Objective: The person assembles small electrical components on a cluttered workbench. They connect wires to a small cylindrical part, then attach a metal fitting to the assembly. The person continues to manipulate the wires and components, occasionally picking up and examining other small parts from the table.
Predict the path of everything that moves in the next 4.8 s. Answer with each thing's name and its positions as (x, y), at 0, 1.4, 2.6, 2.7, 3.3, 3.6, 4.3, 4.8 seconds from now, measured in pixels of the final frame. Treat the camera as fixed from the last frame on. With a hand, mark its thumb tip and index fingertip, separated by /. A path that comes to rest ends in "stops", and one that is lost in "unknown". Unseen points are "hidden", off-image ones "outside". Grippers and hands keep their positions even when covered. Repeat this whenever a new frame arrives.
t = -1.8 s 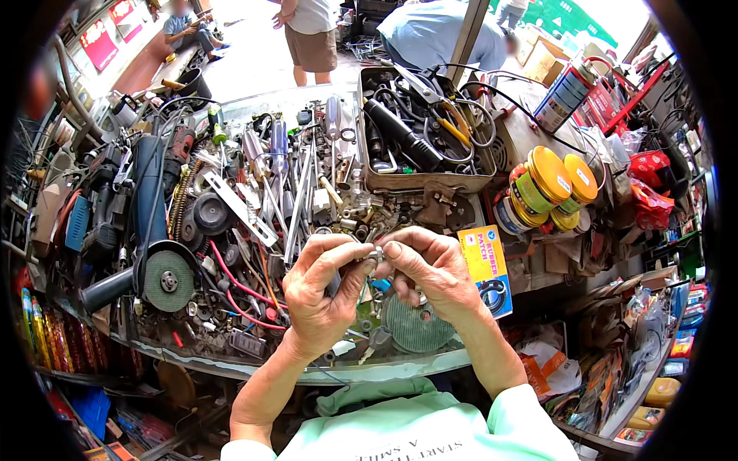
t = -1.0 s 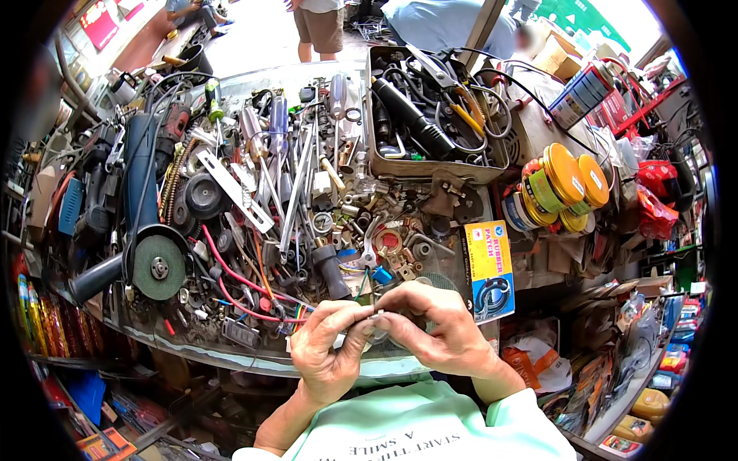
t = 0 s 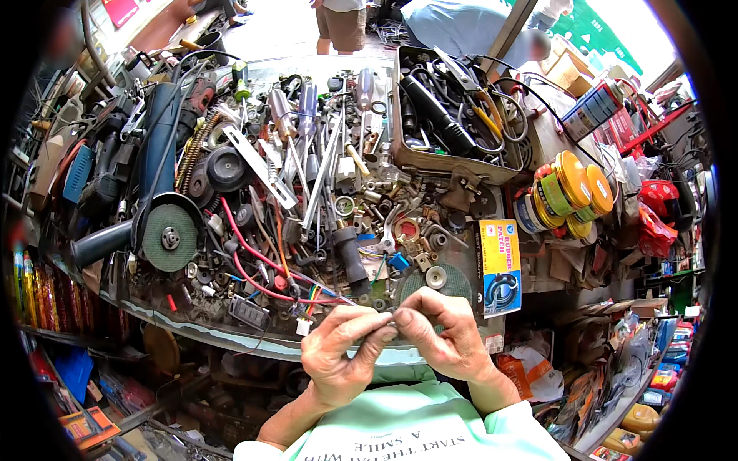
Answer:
left hand: (392, 331)/(384, 315) (398, 317)/(394, 291) (353, 238)/(354, 227) (352, 222)/(352, 213) (347, 215)/(349, 204) (344, 218)/(346, 206) (343, 221)/(345, 214) (348, 222)/(349, 212)
right hand: (396, 309)/(404, 323) (406, 309)/(407, 300) (419, 235)/(418, 223) (395, 231)/(394, 221) (383, 216)/(394, 205) (387, 212)/(391, 207) (426, 206)/(426, 201) (453, 221)/(449, 212)

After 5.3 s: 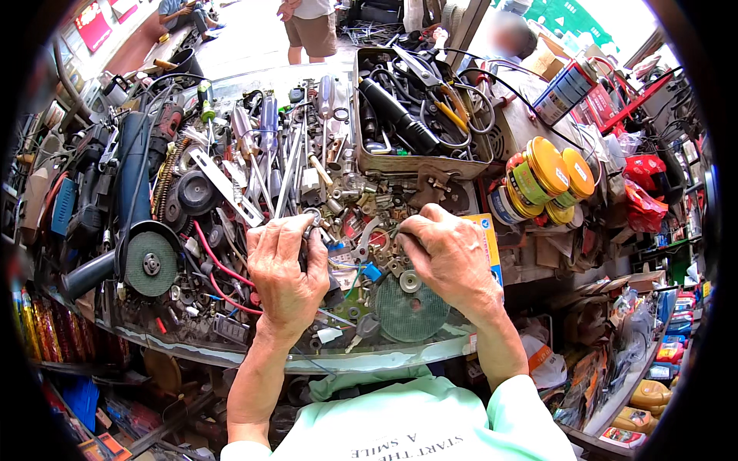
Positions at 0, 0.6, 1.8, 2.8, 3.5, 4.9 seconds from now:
short silver bolt: hidden hidden hidden hidden (418, 204) (399, 205)
left hand: (312, 234)/(311, 218) (313, 235)/(311, 216) (315, 237)/(316, 224) (315, 238)/(317, 225) (294, 228)/(289, 213) (342, 193)/(336, 190)
right hand: (405, 241)/(408, 232) (345, 229)/(355, 223) (422, 225)/(425, 218) (394, 237)/(407, 234) (412, 210)/(419, 200) (403, 216)/(407, 197)

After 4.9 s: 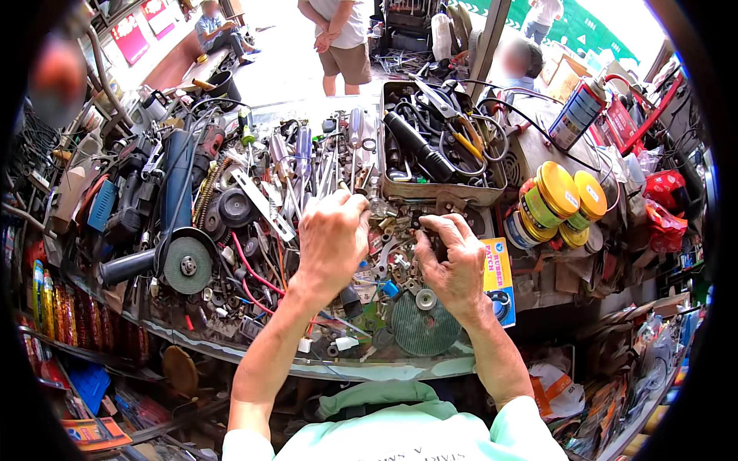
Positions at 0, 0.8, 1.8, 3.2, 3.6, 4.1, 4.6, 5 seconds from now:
small silver nut: hidden (383, 233) (390, 265) (394, 256) hidden hidden hidden hidden
short silver bolt: (417, 227) (427, 236) (402, 263) (408, 245) hidden hidden hidden hidden
left hand: (367, 215)/(362, 212) (372, 235)/(383, 227) (384, 274)/(389, 253) (385, 261)/(390, 242) (280, 233)/(274, 228) (306, 247)/(288, 250) (305, 251)/(290, 253) (300, 249)/(287, 249)
right hand: (421, 238)/(424, 220) (424, 245)/(435, 225) (399, 274)/(403, 254) (407, 250)/(418, 244) (430, 259)/(433, 245) (437, 221)/(437, 212) (438, 233)/(435, 224) (441, 232)/(431, 216)

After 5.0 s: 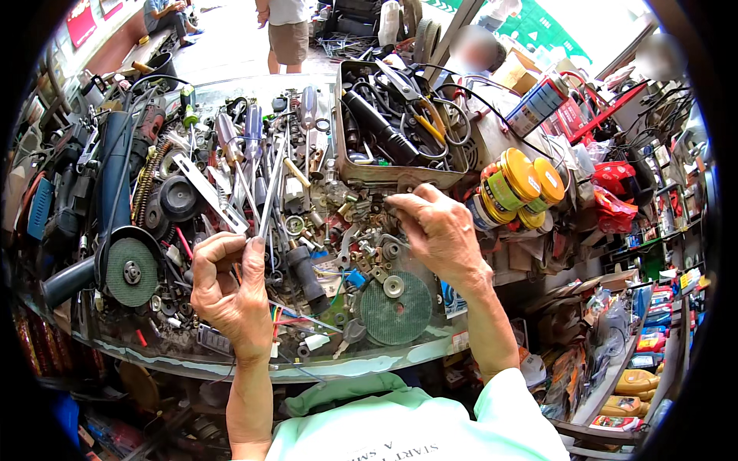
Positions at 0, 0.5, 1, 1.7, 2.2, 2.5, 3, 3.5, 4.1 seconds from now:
left hand: (256, 244)/(242, 246) (260, 243)/(245, 245) (256, 239)/(245, 243) (257, 237)/(240, 230) (312, 267)/(295, 223) (316, 274)/(303, 234) (312, 276)/(306, 254) (314, 279)/(310, 253) (323, 286)/(318, 259)
right hand: (404, 217)/(393, 201) (415, 253)/(415, 244) (373, 230)/(375, 222) (340, 229)/(344, 220) (336, 277)/(330, 254) (347, 275)/(332, 251) (335, 271)/(331, 245) (331, 272)/(334, 258) (335, 266)/(339, 262)

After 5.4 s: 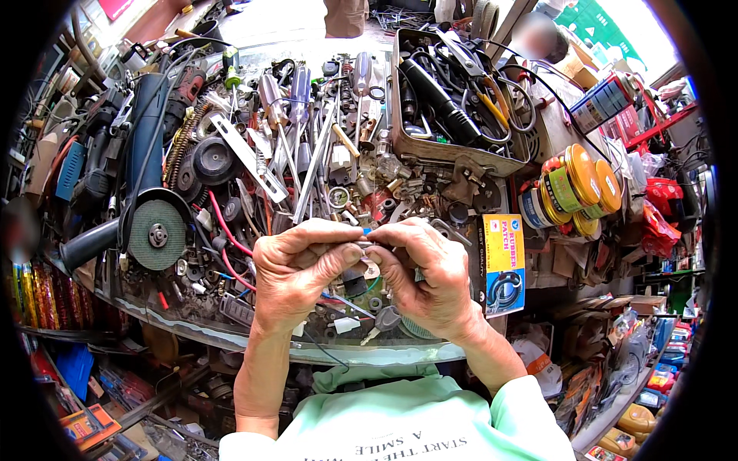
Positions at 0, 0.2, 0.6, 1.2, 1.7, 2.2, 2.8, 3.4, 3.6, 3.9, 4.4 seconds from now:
small silver nut: (357, 244) (358, 245) (360, 248) (347, 235) (336, 223) (335, 230) (351, 237) (356, 246) (358, 246) (362, 248) (344, 200)
long brownish bolt: hidden hidden hidden hidden hidden hidden (370, 247) (374, 245) (375, 244) (376, 248) (444, 178)
left hand: (354, 252)/(356, 231) (353, 249)/(358, 230) (352, 241)/(360, 234) (308, 215)/(306, 197) (326, 234)/(330, 208) (316, 232)/(333, 212) (340, 243)/(349, 221) (348, 258)/(348, 234) (351, 258)/(348, 233) (355, 260)/(351, 236) (332, 199)/(339, 197)
right hand: (372, 254)/(377, 235) (372, 253)/(377, 240) (368, 256)/(376, 247) (400, 283)/(400, 273) (382, 290)/(397, 280) (399, 280)/(414, 274) (393, 270)/(392, 257) (394, 257)/(394, 235) (390, 253)/(394, 231) (389, 251)/(397, 239) (460, 180)/(466, 179)

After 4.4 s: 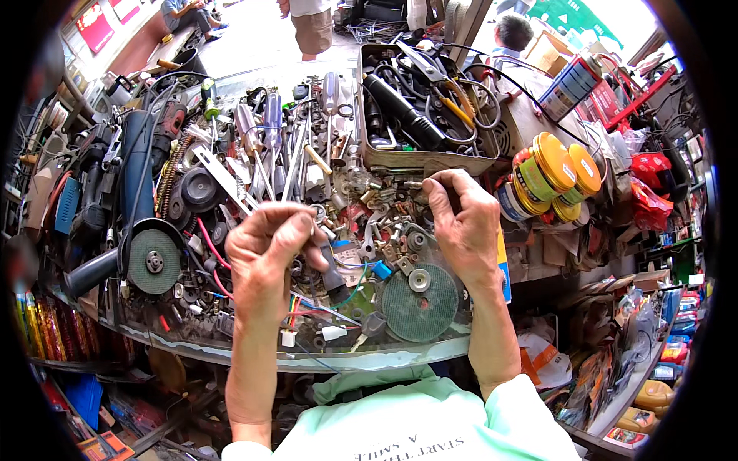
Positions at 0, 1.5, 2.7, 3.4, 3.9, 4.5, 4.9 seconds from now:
small silver nut: (316, 216) (379, 227) (380, 236) (383, 231) hidden hidden hidden
left hand: (304, 216)/(311, 213) (362, 236)/(374, 226) (368, 240)/(375, 231) (375, 242)/(378, 227) (392, 241)/(392, 221) (394, 232)/(399, 220) (388, 223)/(380, 215)
right hand: (430, 184)/(437, 182) (382, 236)/(386, 214) (378, 248)/(399, 252) (378, 231)/(389, 241) (409, 211)/(409, 252) (426, 199)/(425, 255) (422, 196)/(418, 228)

